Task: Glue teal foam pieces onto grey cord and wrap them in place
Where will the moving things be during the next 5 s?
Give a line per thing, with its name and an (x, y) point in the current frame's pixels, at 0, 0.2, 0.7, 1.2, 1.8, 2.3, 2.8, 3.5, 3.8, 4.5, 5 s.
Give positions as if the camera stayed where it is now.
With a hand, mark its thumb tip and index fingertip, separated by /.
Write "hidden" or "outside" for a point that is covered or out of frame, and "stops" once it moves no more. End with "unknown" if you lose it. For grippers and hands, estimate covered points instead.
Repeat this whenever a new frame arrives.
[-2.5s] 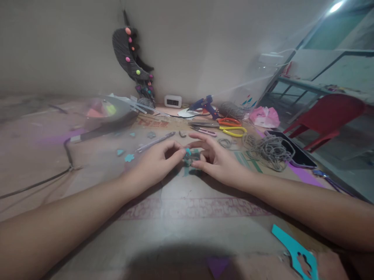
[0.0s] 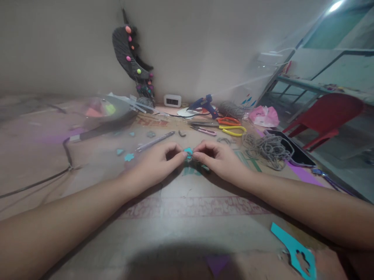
teal foam flower: (189, 152) (188, 153) (189, 152) (188, 149) (187, 148) (186, 145) stops
grey cord: (193, 159) (193, 160) (194, 160) (199, 157) (199, 157) (197, 156) (196, 157) (196, 160) (196, 160) (196, 161) (195, 176)
pink thread snips: (205, 131) (205, 131) (205, 131) (205, 131) (205, 132) (208, 136) (205, 144) (200, 148) (200, 148) (200, 149) (204, 134)
left hand: (188, 153)/(181, 163) (188, 155)/(182, 165) (188, 153)/(181, 164) (186, 150)/(180, 160) (187, 149)/(180, 160) (185, 147)/(180, 157) (184, 146)/(179, 156) (185, 148)/(181, 158) (187, 148)/(182, 159) (185, 148)/(181, 159) (184, 146)/(179, 157)
right hand: (193, 155)/(193, 158) (193, 155)/(193, 158) (193, 153)/(191, 158) (209, 132)/(205, 128) (217, 132)/(208, 130) (205, 141)/(206, 137) (205, 150)/(204, 143) (200, 155)/(199, 147) (200, 156)/(200, 148) (200, 155)/(199, 149) (206, 136)/(203, 127)

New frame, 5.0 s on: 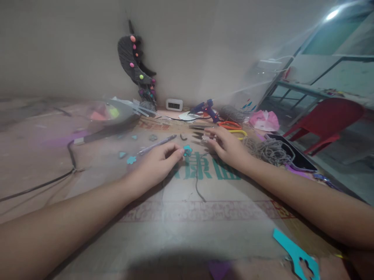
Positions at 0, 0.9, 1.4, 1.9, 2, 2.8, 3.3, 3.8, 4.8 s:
teal foam flower: (187, 149) (192, 156) (189, 153) (189, 153) (188, 153) (185, 150) stops
blue hot glue gun: (205, 108) (205, 108) (205, 108) (205, 108) (205, 108) (231, 137) (225, 155) stops
left hand: (185, 150)/(181, 161) (191, 156)/(186, 166) (187, 155)/(182, 163) (188, 155)/(181, 163) (188, 156)/(182, 163) (184, 153)/(178, 161) stops
right hand: (208, 140)/(204, 131) (195, 156)/(197, 162) (213, 131)/(214, 135) unknown

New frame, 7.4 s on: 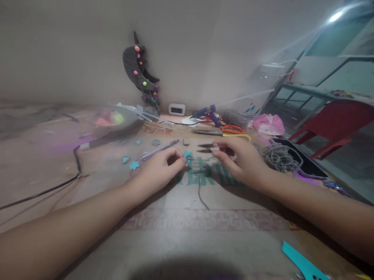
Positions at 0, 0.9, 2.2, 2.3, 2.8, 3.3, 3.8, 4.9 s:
teal foam flower: (188, 156) (188, 157) (193, 159) (194, 159) (194, 162) (193, 162) (195, 162) (192, 160)
pink thread snips: (212, 149) (206, 158) (218, 157) (216, 160) (210, 164) (210, 167) (211, 162) (218, 176)
left hand: (185, 159)/(180, 166) (185, 160)/(181, 167) (190, 161)/(186, 169) (191, 162)/(186, 169) (193, 167)/(197, 156) (193, 165)/(195, 161) (194, 161)/(194, 164) (192, 160)/(185, 167)
right hand: (213, 149)/(210, 146) (208, 161)/(206, 159) (201, 160)/(207, 164) (199, 163)/(201, 168) (197, 168)/(199, 171) (197, 172)/(197, 172) (197, 166)/(199, 170) (204, 166)/(196, 160)

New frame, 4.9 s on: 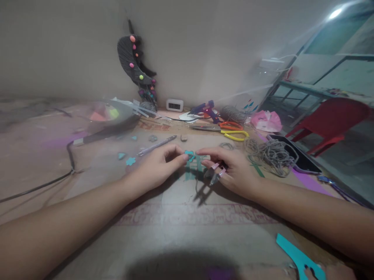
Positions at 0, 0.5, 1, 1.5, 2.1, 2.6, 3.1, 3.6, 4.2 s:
teal foam flower: (190, 156) (188, 154) (190, 155) (193, 160) (193, 160) (194, 159) (195, 160) (195, 161) (196, 163)
pink thread snips: (215, 172) (212, 173) (213, 153) (211, 159) stops
left hand: (189, 155)/(183, 163) (189, 154)/(182, 162) (190, 154)/(184, 163) (191, 159)/(187, 167) (190, 161)/(188, 167) (190, 160)/(187, 166) (190, 166)/(192, 158) (190, 163)/(195, 160) (192, 163)/(195, 162)
right hand: (202, 162)/(193, 155) (203, 164)/(190, 156) (199, 155)/(196, 158) (196, 162)/(199, 166) (192, 162)/(195, 163) (194, 158)/(197, 165) (193, 158)/(202, 166) (194, 158)/(201, 167) (193, 161)/(199, 168)

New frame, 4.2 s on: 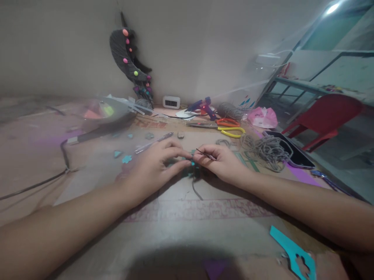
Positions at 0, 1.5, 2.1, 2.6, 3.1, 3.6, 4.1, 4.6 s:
pink thread snips: (206, 155) (208, 146) (203, 146) (202, 153) (203, 151) (202, 153) (202, 158) (204, 151)
left hand: (188, 160)/(192, 159) (186, 155)/(182, 164) (185, 156)/(183, 164) (187, 162)/(187, 167) (187, 160)/(189, 155) (189, 162)/(191, 161) (190, 161)/(189, 167) (190, 161)/(189, 166)
right hand: (189, 158)/(196, 165) (205, 152)/(197, 141) (203, 152)/(197, 144) (194, 157)/(198, 163) (194, 156)/(198, 162) (193, 158)/(197, 163) (194, 162)/(197, 166) (194, 154)/(198, 161)

